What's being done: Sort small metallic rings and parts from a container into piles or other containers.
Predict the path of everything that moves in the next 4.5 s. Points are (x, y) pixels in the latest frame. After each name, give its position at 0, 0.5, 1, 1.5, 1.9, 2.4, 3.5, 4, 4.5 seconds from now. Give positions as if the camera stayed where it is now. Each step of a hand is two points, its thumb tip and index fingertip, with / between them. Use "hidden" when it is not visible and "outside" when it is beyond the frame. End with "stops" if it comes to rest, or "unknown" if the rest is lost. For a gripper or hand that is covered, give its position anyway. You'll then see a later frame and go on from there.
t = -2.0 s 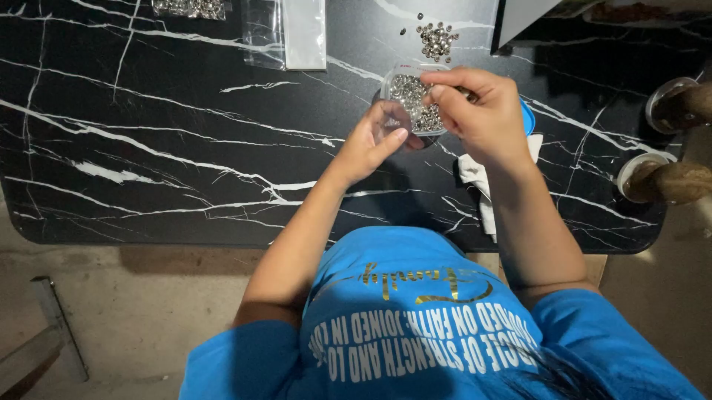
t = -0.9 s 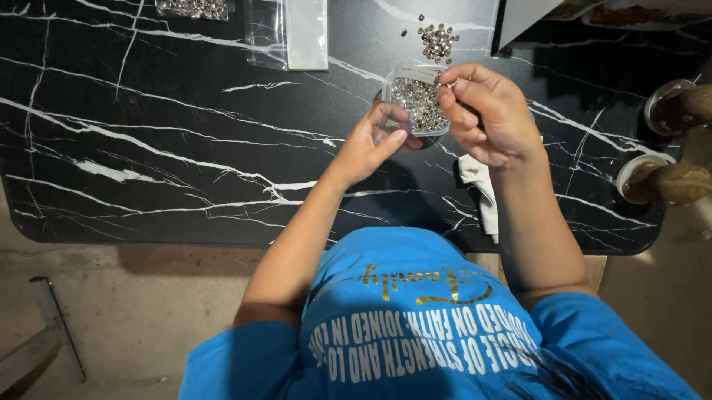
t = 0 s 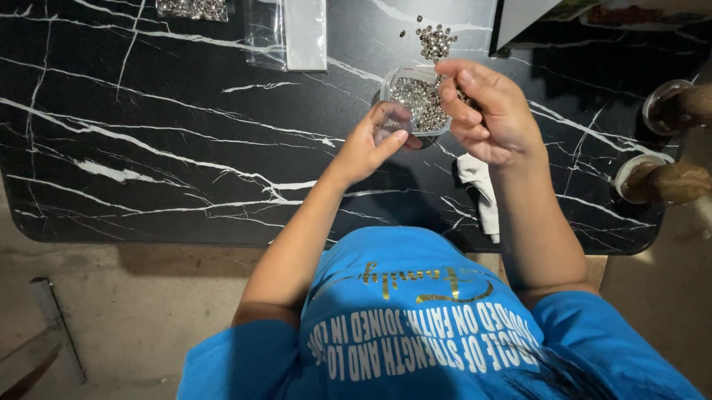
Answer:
small clear plastic bag: (400, 107) (395, 105) (393, 106) (388, 105) (397, 108) (399, 108) (372, 105) (371, 118) (373, 109)
handful of small metal parts: (465, 98) (465, 97) (453, 105) (457, 110) (461, 97) (458, 102) hidden hidden hidden
left hand: (404, 135)/(406, 116) (395, 132)/(397, 114) (393, 132)/(394, 115) (390, 132)/(391, 115) (398, 135)/(402, 115) (402, 135)/(404, 113) (380, 135)/(381, 116) (382, 140)/(382, 123) (379, 139)/(379, 123)
right hand: (468, 71)/(445, 68) (467, 93)/(443, 68) (452, 107)/(432, 88) (457, 96)/(437, 92) (440, 98)/(437, 92) (429, 93)/(428, 88) (525, 77)/(529, 96) unknown

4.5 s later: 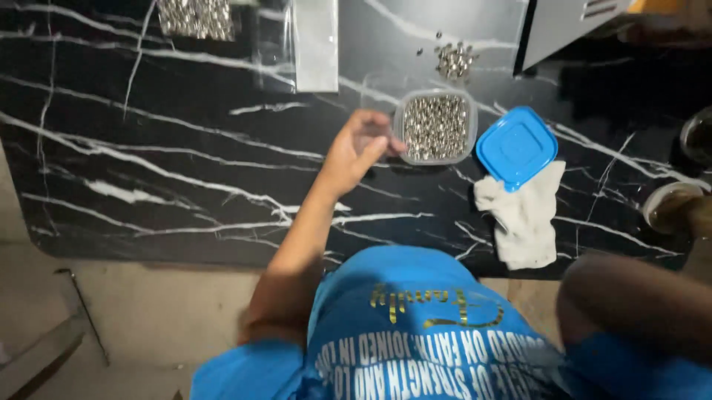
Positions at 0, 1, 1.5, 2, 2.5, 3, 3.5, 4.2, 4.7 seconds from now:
small clear plastic bag: (379, 109) (367, 105) (365, 106) (367, 106) (382, 110) (400, 131) (372, 112) (376, 116) (383, 113)
clear square container of metal parts: (435, 127) (431, 138) (424, 137) stops
left hand: (385, 141)/(385, 123) (375, 136)/(377, 117) (373, 137)/(375, 119) (375, 138)/(376, 118) (391, 144)/(392, 124) (413, 160)/(410, 136) (385, 144)/(385, 118) (386, 148)/(388, 125) (394, 146)/(396, 125)
right hand: (657, 166)/(657, 163) (446, 126)/(469, 129) (411, 99)/(419, 86) (476, 32)/(466, 39) (466, 110)/(463, 89) (410, 140)/(419, 135) (407, 145)/(409, 125) (428, 94)/(426, 93) (447, 81)/(435, 88)

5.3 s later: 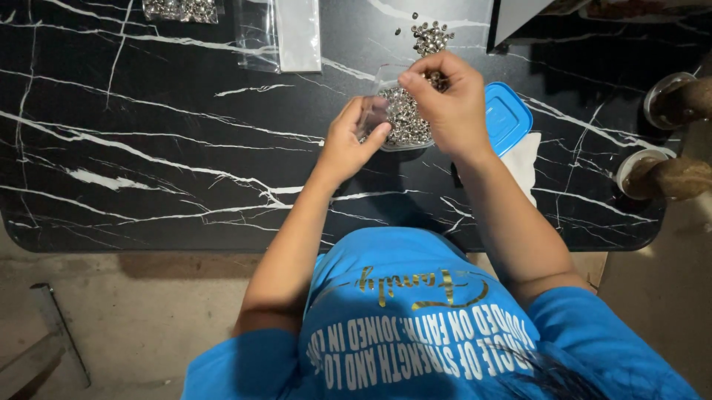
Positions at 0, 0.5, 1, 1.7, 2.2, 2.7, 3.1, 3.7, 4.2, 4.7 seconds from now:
handful of small metal parts: (437, 81) hidden hidden hidden hidden (451, 92) (455, 93) (444, 102) stops
right hand: (407, 77)/(411, 78) (431, 72)/(411, 67) (411, 77)/(403, 77) (432, 81)/(425, 77) (437, 76)/(414, 70) (453, 68)/(443, 58) (464, 66)/(445, 60) (446, 88)/(431, 78) (442, 86)/(425, 83) (405, 104)/(406, 87)

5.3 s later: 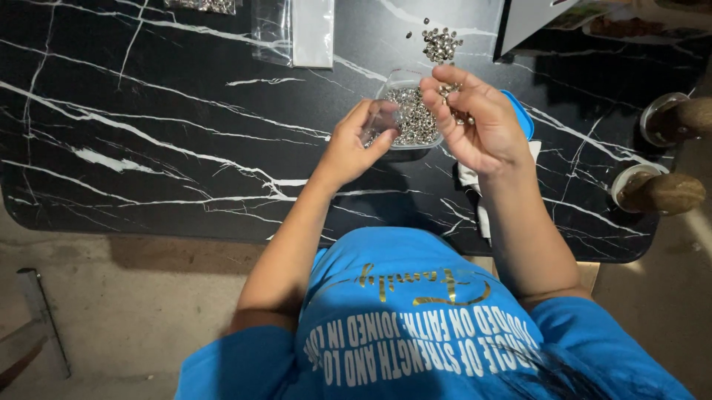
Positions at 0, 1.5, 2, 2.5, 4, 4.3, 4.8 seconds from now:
handful of small metal parts: (455, 103) (467, 112) (459, 108) (455, 105) (470, 110) (468, 105) (463, 94)
right hand: (454, 93)/(441, 74) (471, 84)/(447, 84) (476, 80)/(454, 104) (462, 96)/(442, 91) (472, 91)/(454, 74) (472, 92)/(463, 82) (457, 89)/(454, 72)

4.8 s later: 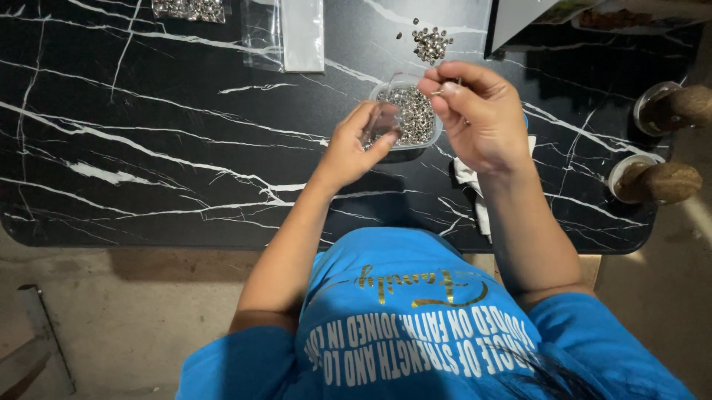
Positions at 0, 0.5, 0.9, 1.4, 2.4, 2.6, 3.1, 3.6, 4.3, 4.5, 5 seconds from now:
handful of small metal parts: (454, 91) (451, 102) (458, 104) (461, 97) (467, 82) (460, 88) (458, 95) (457, 95) (453, 79) (453, 79) (459, 78)
right hand: (448, 86)/(444, 70) (458, 73)/(434, 59) (457, 91)/(441, 73) (446, 86)/(435, 77) (487, 47)/(453, 48) (476, 78)/(443, 49) (460, 90)/(446, 78) (451, 93)/(439, 91) (435, 76)/(423, 68) (435, 75)/(423, 67) (460, 75)/(442, 66)

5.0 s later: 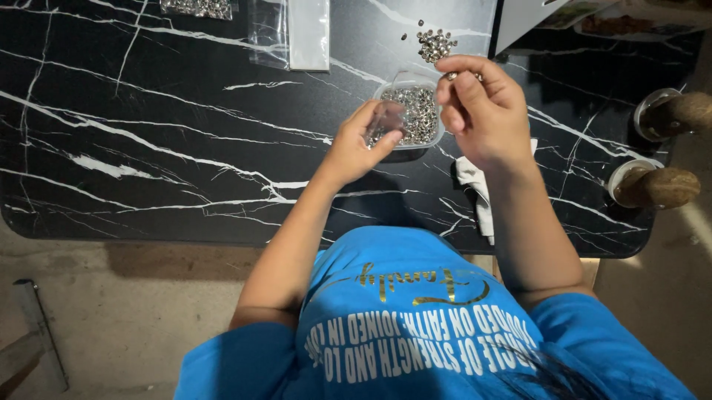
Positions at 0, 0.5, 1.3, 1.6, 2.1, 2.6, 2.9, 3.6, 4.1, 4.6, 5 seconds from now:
handful of small metal parts: (463, 78) (458, 86) (452, 98) (449, 96) (444, 92) (439, 88) (448, 91) (467, 98) (463, 95) (459, 91) (455, 88)
right hand: (464, 75)/(446, 65) (463, 102)/(439, 91) (453, 101)/(440, 90) (454, 98)/(444, 96) (429, 97)/(417, 85) (445, 87)/(438, 81) (448, 77)/(435, 76) (474, 78)/(462, 68) (434, 96)/(417, 89) (430, 95)/(409, 88) (469, 66)/(440, 57)

